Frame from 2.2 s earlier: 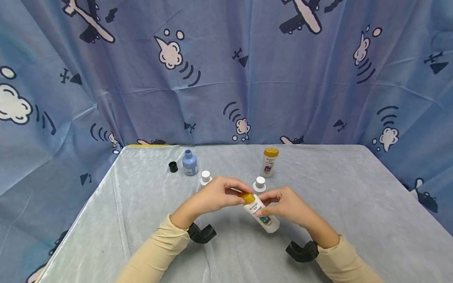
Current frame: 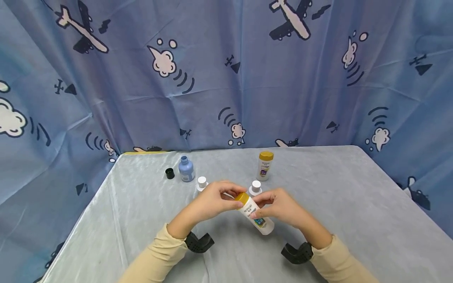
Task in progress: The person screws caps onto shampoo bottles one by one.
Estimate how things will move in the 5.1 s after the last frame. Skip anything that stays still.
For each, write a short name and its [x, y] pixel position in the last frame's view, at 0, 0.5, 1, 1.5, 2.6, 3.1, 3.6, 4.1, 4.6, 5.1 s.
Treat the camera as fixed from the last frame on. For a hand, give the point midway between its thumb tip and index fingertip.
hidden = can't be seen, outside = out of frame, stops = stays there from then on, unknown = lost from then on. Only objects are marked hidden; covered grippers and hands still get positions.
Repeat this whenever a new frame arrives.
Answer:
white shampoo bottle with teal label: [258, 217] [259, 217] [259, 218] [259, 219] [259, 217] [258, 212] stops
yellow bottle cap: [242, 199] [243, 198] [245, 198] [245, 198] [245, 195] [245, 190] stops
left hand: [253, 197] [253, 197] [254, 196] [254, 197] [253, 195] [251, 188] stops
right hand: [256, 209] [257, 209] [258, 209] [258, 210] [259, 207] [259, 203] [257, 199] stops

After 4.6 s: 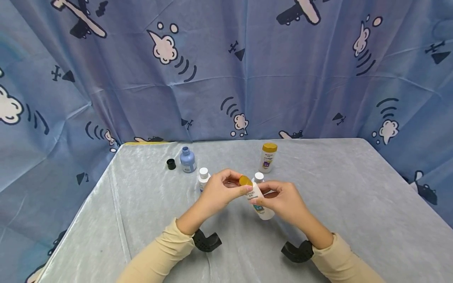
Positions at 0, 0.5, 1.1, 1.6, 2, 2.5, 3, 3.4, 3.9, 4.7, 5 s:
white shampoo bottle with teal label: [260, 202] [259, 203] [260, 201] [259, 203] [259, 206] [259, 202] [259, 202] [259, 205] [260, 208] [259, 158] [253, 150]
yellow bottle cap: [246, 182] [246, 181] [248, 179] [248, 180] [248, 182] [247, 180] [248, 181] [250, 183] [249, 186] [256, 135] [252, 128]
left hand: [255, 185] [257, 182] [257, 181] [257, 183] [257, 184] [258, 180] [258, 181] [259, 184] [259, 185] [259, 141] [256, 132]
right hand: [258, 196] [259, 194] [260, 194] [261, 194] [262, 196] [260, 195] [260, 196] [261, 197] [263, 199] [264, 149] [260, 139]

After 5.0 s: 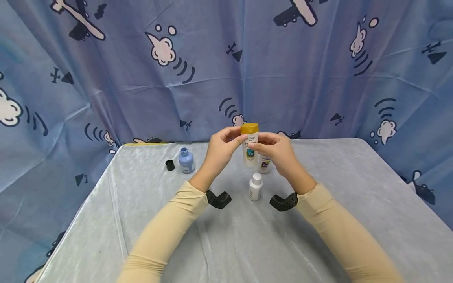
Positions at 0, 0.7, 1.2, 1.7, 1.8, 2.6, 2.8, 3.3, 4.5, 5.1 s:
white shampoo bottle with teal label: [251, 150] [240, 149] [237, 154] [236, 161] stops
yellow bottle cap: [249, 128] [238, 131] [236, 138] [236, 146] stops
left hand: [253, 132] [243, 136] [241, 141] [241, 148] [241, 149] [238, 143] [235, 137] [203, 132] [177, 154] [180, 160]
right hand: [257, 140] [247, 141] [244, 147] [244, 155] [244, 155] [243, 144] [241, 138] [230, 130] [201, 150] [196, 156]

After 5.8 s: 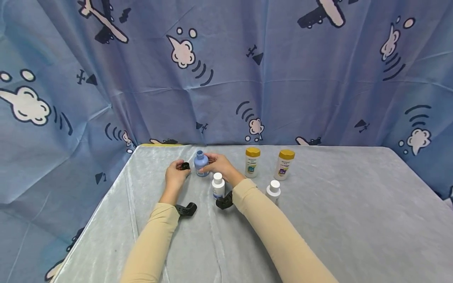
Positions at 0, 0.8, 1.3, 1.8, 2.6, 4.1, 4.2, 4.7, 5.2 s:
light blue bottle: [202, 164] [207, 155] [214, 148] [238, 160] [281, 177] [273, 189] [273, 190] [271, 192] [269, 195]
black bottle cap: [185, 166] [183, 159] [190, 151] [203, 152] [232, 156] [254, 168] [254, 168] [256, 172] [259, 176]
left hand: [195, 165] [192, 157] [199, 149] [211, 150] [238, 156] [259, 166] [259, 167] [262, 169] [266, 174]
right hand: [209, 162] [213, 153] [220, 147] [242, 157] [284, 170] [274, 184] [274, 185] [271, 189] [271, 191]

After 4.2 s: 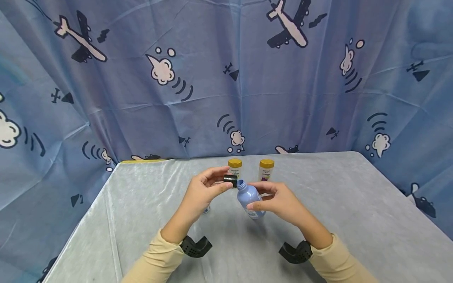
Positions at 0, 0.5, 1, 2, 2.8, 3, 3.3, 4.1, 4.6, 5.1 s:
black bottle cap: [231, 181] [231, 184] [235, 189] stops
left hand: [239, 178] [241, 180] [245, 185] [240, 183] [242, 186] [242, 182] [242, 184] [244, 183] [243, 187] [244, 187]

